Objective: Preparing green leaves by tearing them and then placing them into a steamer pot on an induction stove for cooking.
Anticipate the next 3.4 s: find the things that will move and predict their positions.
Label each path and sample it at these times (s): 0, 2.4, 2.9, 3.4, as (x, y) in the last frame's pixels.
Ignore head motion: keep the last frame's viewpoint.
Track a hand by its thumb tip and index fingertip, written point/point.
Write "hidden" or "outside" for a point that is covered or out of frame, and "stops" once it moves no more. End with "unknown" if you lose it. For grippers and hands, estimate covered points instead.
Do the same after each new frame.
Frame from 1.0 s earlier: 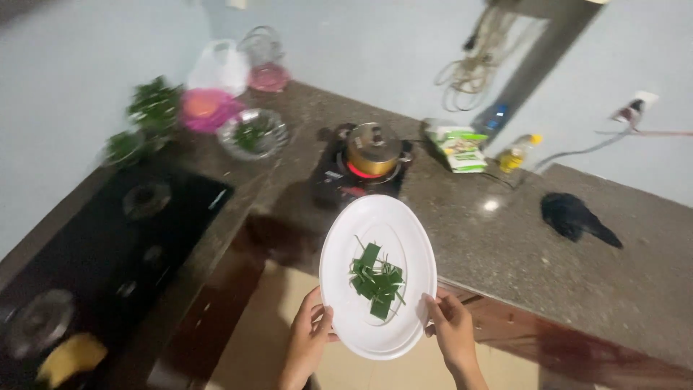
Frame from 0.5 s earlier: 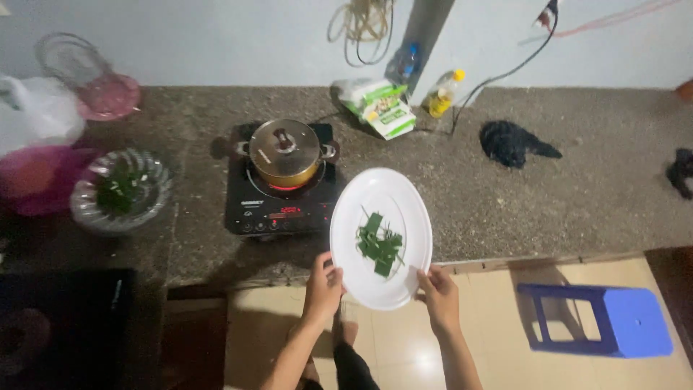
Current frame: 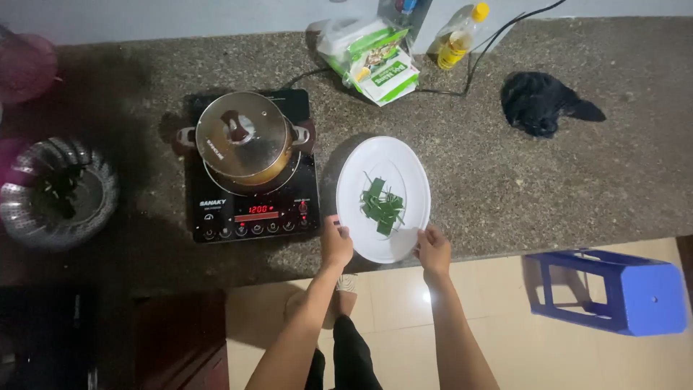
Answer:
left hand: (342, 227)/(337, 220) (127, 274)/(126, 261) (88, 275)/(93, 264) (85, 278)/(89, 266)

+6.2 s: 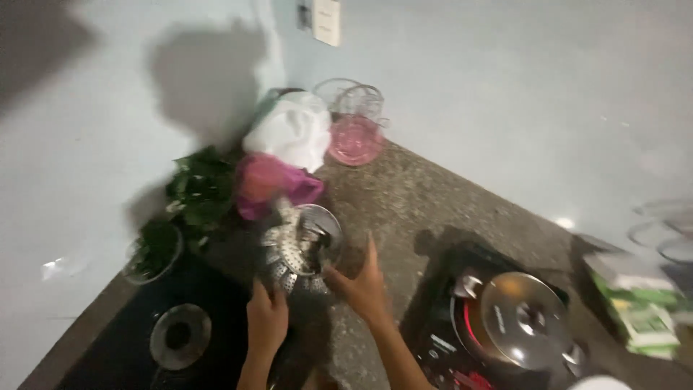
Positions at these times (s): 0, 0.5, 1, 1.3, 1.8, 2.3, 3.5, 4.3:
folding metal steamer basket: (300, 246) (365, 308) (343, 305) (310, 317) (302, 309) (332, 285) (377, 290) (379, 292)
left hand: (278, 284)/(258, 278) (327, 318)/(324, 306) (296, 320)/(298, 314) (261, 332)/(259, 324) (246, 331)/(248, 333) (269, 316)/(276, 301) (352, 333)/(337, 322) (333, 350)/(337, 344)
right hand: (325, 269)/(366, 235) (399, 311)/(404, 307) (400, 313)/(410, 303) (399, 296)/(401, 287) (394, 293)/(408, 280) (376, 334)/(372, 328) (397, 303)/(389, 299) outside

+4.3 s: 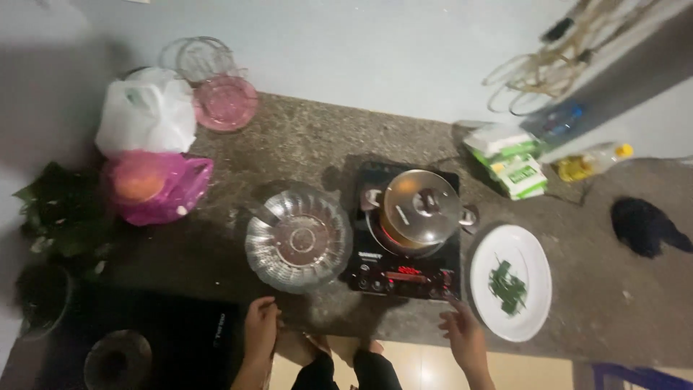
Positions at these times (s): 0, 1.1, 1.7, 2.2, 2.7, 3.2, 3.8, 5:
glass pot lid: (422, 207) (425, 208) (424, 207) (557, 217) (602, 305) (591, 314) stops
left hand: (273, 307)/(276, 301) (369, 302)/(370, 296) (350, 293)/(353, 291) (363, 278)/(365, 275) (381, 300)/(384, 297) (370, 285)/(368, 280) (358, 201)/(350, 199) (279, 278)/(264, 271)
right hand: (446, 313)/(446, 300) (429, 208)/(438, 194) (425, 200)/(437, 200) (557, 218)/(561, 222) (596, 301)/(617, 310) (576, 286)/(600, 281) (476, 220)/(476, 218) (374, 300)/(371, 293)

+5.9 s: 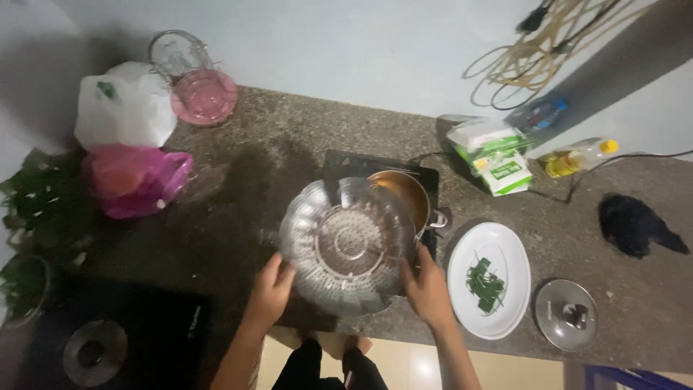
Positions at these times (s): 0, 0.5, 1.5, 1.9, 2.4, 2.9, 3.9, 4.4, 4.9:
white oval plate: (488, 281) (488, 281) (488, 281) (488, 281) (488, 281) (488, 281) (488, 281) (493, 279) (501, 247)
torn green leaf pieces: (485, 285) (485, 285) (485, 285) (485, 285) (485, 285) (485, 285) (485, 285) (488, 283) (497, 254)
folding metal steamer basket: (348, 246) (389, 201) (392, 204) (393, 205) (391, 202) (390, 201) (398, 209) stops
left hand: (293, 263)/(283, 253) (353, 206)/(350, 211) (362, 207)/(357, 210) (368, 212)/(361, 221) (357, 237)/(352, 254) (357, 245)/(351, 262) (356, 239)/(352, 244) (373, 275)/(371, 278) (406, 259)/(402, 257)
right hand: (401, 259)/(404, 242) (434, 219)/(441, 204) (416, 217)/(431, 200) (413, 214)/(414, 211) (403, 204)/(396, 192) (383, 213)/(384, 216) (507, 319)/(520, 319) (499, 332)/(499, 329) (529, 311)/(526, 302)

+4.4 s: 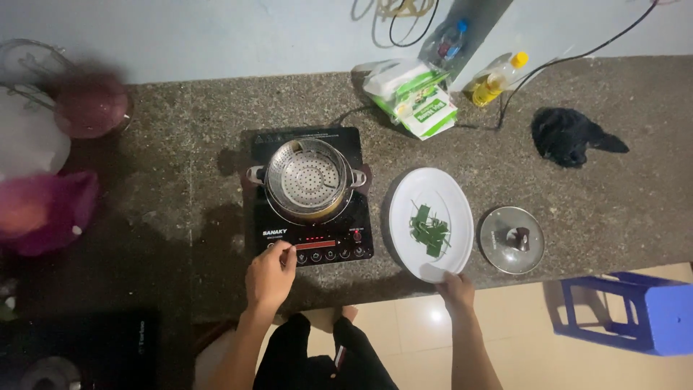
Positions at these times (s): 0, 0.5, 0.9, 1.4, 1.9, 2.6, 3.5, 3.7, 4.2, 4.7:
white oval plate: (431, 224) (410, 194) (294, 155) (244, 139) (234, 124) (168, 199) (194, 242) stops
torn green leaf pieces: (429, 230) (411, 201) (303, 167) (279, 166) (307, 181) (314, 186) stops
left hand: (292, 251)/(292, 255) (307, 229)/(310, 227) (262, 199)/(256, 187) (236, 192)/(222, 181) (217, 181)/(204, 170) (149, 246)/(138, 248) (189, 273)/(180, 264) (208, 262)/(206, 268) (294, 267)/(297, 245) (296, 280)/(313, 254)
right hand: (444, 274)/(447, 271) (445, 250)/(447, 241) (350, 205)/(358, 192) (307, 183)/(316, 159) (316, 186)/(321, 163) (370, 198)/(375, 187) (381, 245)/(380, 251) (389, 250)/(382, 260) (308, 262)/(301, 232) (344, 251)/(351, 230)

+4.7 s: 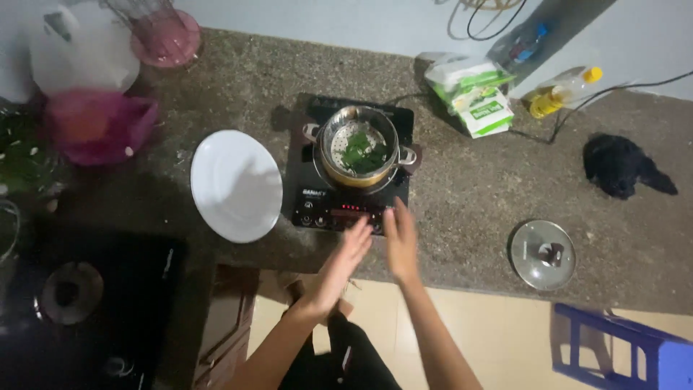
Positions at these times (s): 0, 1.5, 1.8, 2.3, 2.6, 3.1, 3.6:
glass pot lid: (542, 255) (542, 255) (542, 255) (542, 255) (541, 253) (529, 247) (368, 143)
left hand: (341, 227)/(357, 211) (332, 138)/(338, 98) (332, 136)/(345, 105) (314, 172)/(321, 151) (320, 209)/(325, 193) (313, 208)/(320, 189) (283, 215)/(286, 195)
right hand: (389, 213)/(395, 198) (367, 162)/(376, 134) (382, 166)/(390, 142) (512, 244)/(516, 239) (548, 259)/(561, 257) (531, 246)/(539, 257) (370, 144)/(378, 130)

